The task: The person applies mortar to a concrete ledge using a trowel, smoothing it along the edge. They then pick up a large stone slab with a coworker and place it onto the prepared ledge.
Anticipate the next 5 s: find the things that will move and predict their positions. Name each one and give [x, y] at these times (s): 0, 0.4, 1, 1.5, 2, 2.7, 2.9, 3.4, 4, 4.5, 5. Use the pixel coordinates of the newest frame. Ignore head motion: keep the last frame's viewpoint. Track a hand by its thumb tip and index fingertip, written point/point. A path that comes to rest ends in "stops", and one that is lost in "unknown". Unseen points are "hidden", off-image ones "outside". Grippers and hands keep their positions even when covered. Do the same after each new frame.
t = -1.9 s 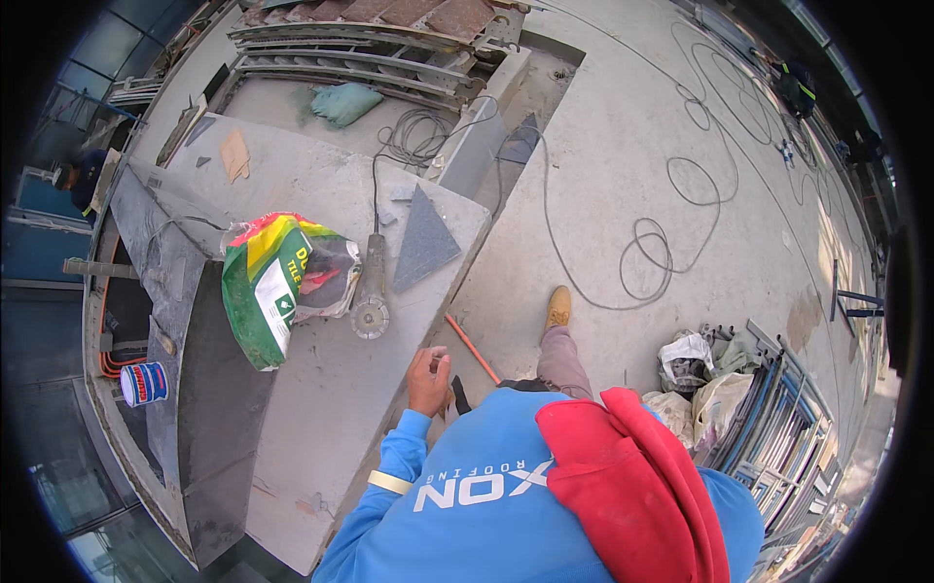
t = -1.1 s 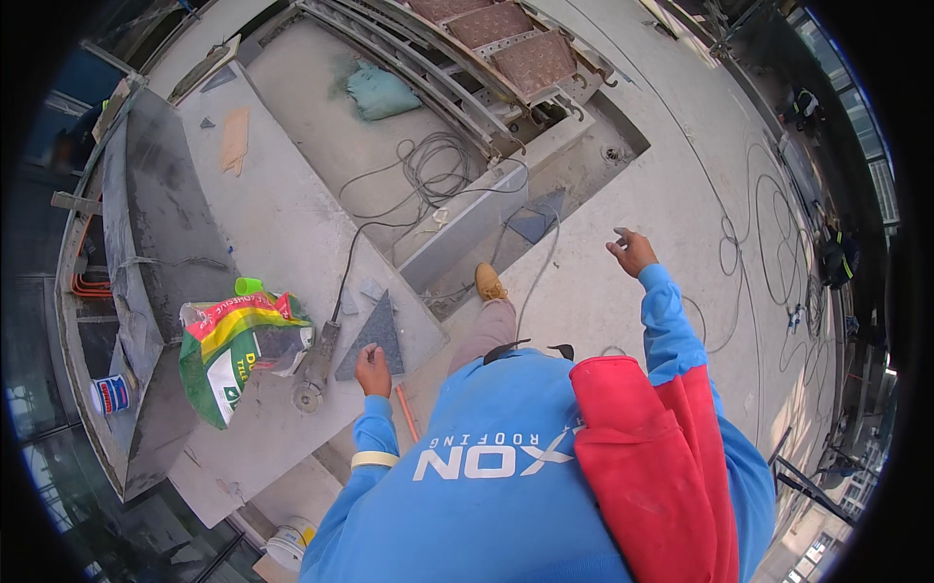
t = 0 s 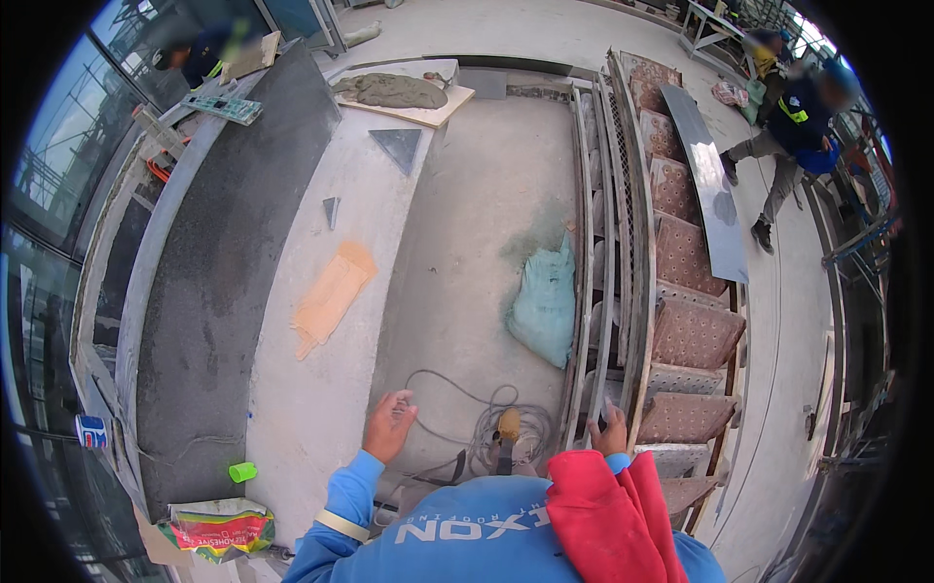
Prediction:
orange-handled pointed trowel: [436, 80] [436, 80] [436, 80] [436, 80] [436, 80] [436, 80] [436, 80] [445, 78] [407, 26] [364, 1] [365, 7]
mortar-caked grey-handled trowel: hidden hidden [334, 84] [334, 84] [334, 84] [334, 84] [334, 84] [334, 98] [340, 65] [351, 60] [356, 70]
left hand: [405, 404]/[402, 393] [408, 268]/[407, 267] [498, 56]/[497, 57] [491, 34]/[489, 37] [454, 12]/[452, 14] [442, 27]/[443, 30] [446, 42]/[448, 45] [432, 95]/[441, 99] [428, 34]/[427, 41] [387, 13]/[390, 18] [391, 17]/[390, 24]
right hand: [591, 424]/[608, 402] [610, 213]/[616, 196] [588, 118]/[592, 116] [530, 17]/[526, 13] [502, 11]/[497, 10] [391, 31]/[382, 35] [366, 53]/[357, 58] [321, 83]/[314, 92] [362, 50]/[361, 58] [354, 51]/[347, 53] [358, 62]/[351, 63]

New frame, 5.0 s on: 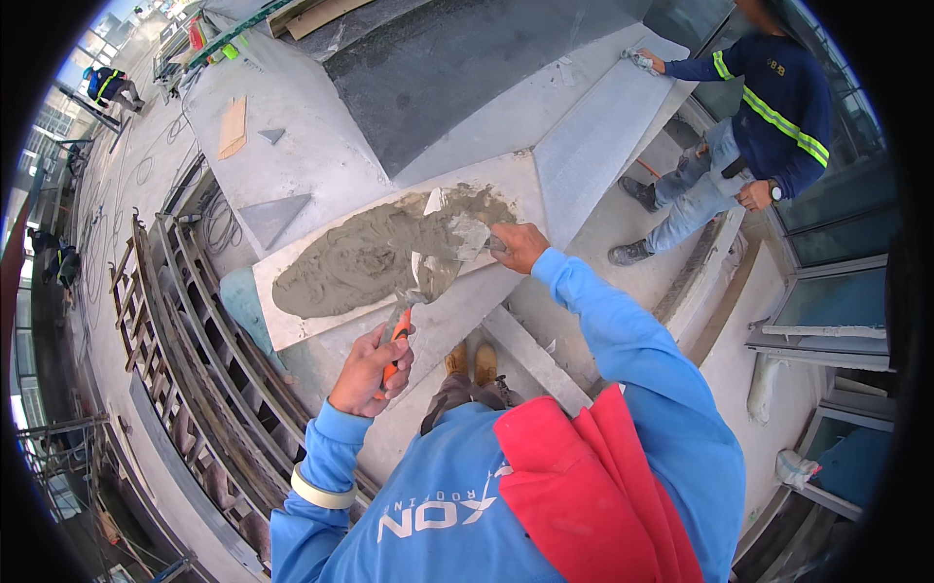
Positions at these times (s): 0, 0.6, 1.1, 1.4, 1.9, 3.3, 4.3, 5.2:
orange-handled pointed trowel: [426, 274] [384, 246] [382, 244] [382, 252] [368, 234] [404, 262] [395, 239] [377, 211]
mortar-caked grey-handled trowel: [473, 238] [519, 229] [430, 186] [442, 210] [471, 165] [466, 239] [450, 212] [450, 191]
left hand: [404, 341]/[410, 330] [368, 322]/[379, 312] [373, 311]/[380, 303] [370, 319]/[378, 312] [353, 293]/[364, 290] [407, 322]/[402, 324] [389, 306]/[379, 274] [379, 282]/[369, 258]
right hand: [494, 251]/[492, 234] [538, 252]/[541, 239] [480, 201]/[484, 219] [488, 205]/[501, 229] [512, 214]/[511, 202] [484, 268]/[494, 258] [482, 239]/[493, 237] [474, 218]/[483, 232]

